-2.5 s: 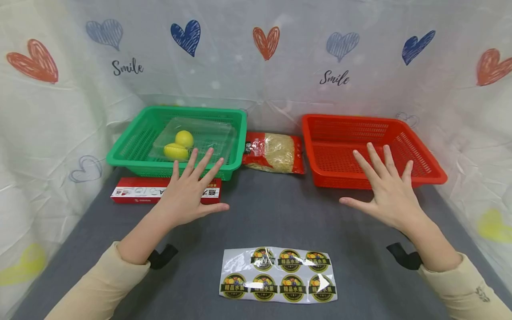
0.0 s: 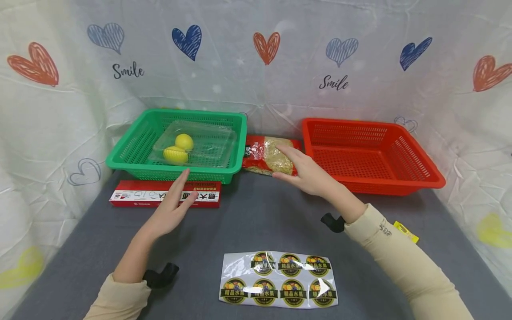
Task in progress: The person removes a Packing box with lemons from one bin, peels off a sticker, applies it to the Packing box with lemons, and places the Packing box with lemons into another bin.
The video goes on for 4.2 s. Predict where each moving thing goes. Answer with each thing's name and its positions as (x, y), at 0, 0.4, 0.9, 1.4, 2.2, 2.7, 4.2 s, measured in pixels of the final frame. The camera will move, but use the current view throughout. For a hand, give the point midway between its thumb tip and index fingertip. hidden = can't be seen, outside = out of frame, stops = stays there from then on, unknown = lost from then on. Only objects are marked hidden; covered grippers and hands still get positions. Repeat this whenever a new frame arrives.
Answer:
left hand: (192, 182) (189, 180) (182, 176) (173, 173) (175, 169) stops
right hand: (273, 161) (251, 157) (234, 155) (219, 155) (212, 148) (213, 144) (219, 141)

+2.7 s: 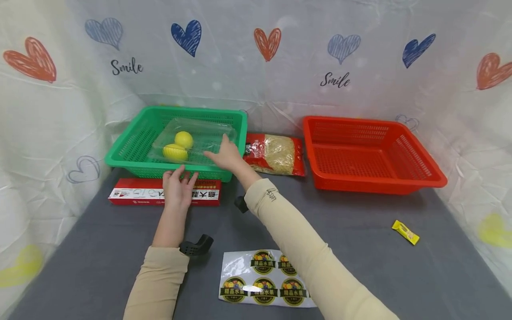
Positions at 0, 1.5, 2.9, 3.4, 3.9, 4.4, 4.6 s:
right hand: (213, 142) (219, 139) (210, 140) (208, 140) (214, 134) (226, 128) (229, 128)

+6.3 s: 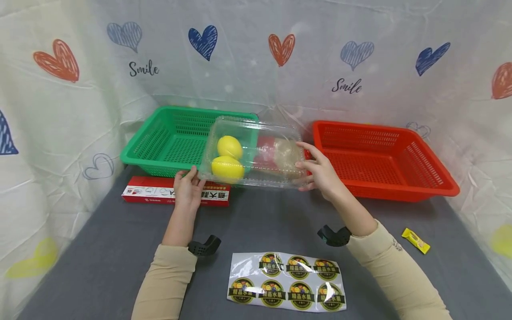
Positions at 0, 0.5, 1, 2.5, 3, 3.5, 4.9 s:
clear plastic box with two lemons: (255, 153) (267, 169) (277, 179) (285, 212) (283, 210) (282, 206) (285, 206)
right hand: (294, 152) (310, 171) (321, 181) (327, 212) (323, 211) (321, 207) (330, 211)

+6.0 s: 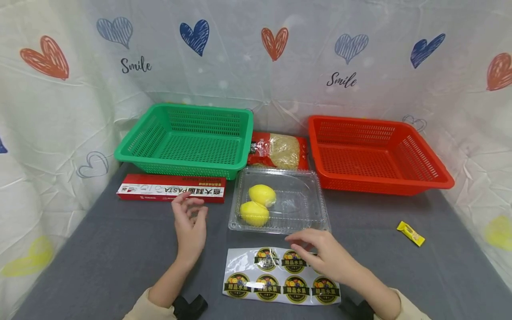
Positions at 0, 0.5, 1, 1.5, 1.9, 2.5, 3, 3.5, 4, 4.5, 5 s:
round black and gold fruit sticker: (266, 260) (266, 260) (266, 260) (265, 261) (265, 263) (270, 256) (276, 243) (274, 231) (277, 215) (278, 196) (278, 192)
left hand: (196, 200) (236, 231) (251, 265) (248, 269) (248, 269) (248, 264) (264, 248) (261, 233) (263, 218) (265, 198) (270, 192)
right hand: (286, 246) (267, 257) (263, 257) (263, 260) (266, 260) (268, 255) (274, 238) (277, 228) (285, 218) (285, 200) (286, 194)

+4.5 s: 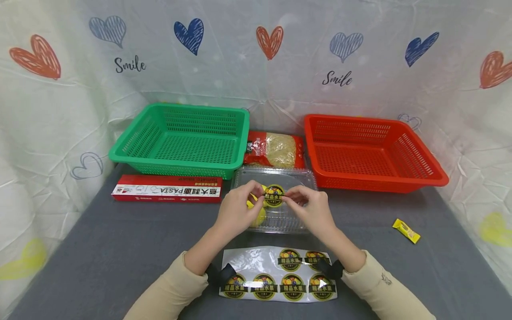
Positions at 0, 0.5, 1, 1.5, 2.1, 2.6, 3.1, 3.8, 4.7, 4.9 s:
left hand: (261, 197) (266, 192) (266, 192) (265, 194) (264, 191) (265, 191) (266, 193) (263, 195) (246, 188) (243, 188)
right hand: (281, 199) (282, 193) (282, 193) (282, 194) (282, 191) (282, 191) (279, 190) (284, 190) (306, 184) (316, 182)

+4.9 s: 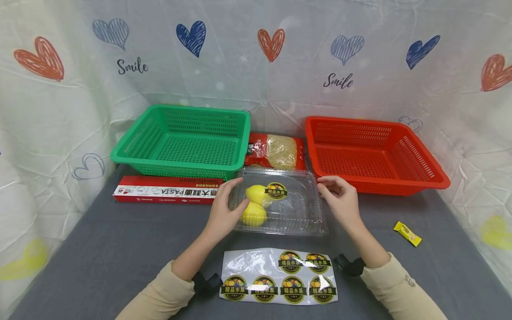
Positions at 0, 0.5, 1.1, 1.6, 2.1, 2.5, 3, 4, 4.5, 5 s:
clear plastic box with two lemons: (277, 202) (277, 202) (277, 202) (277, 202) (277, 202) (276, 203) (276, 210) (292, 201) (313, 175) (339, 157)
round black and gold fruit sticker: (276, 191) (276, 191) (276, 191) (276, 191) (276, 190) (275, 191) (275, 197) (290, 183) (309, 160) (336, 142)
left hand: (244, 190) (240, 189) (239, 188) (241, 188) (240, 187) (238, 188) (236, 193) (245, 179) (265, 154) (294, 138)
right hand: (317, 184) (347, 182) (373, 186) (381, 181) (384, 179) stops

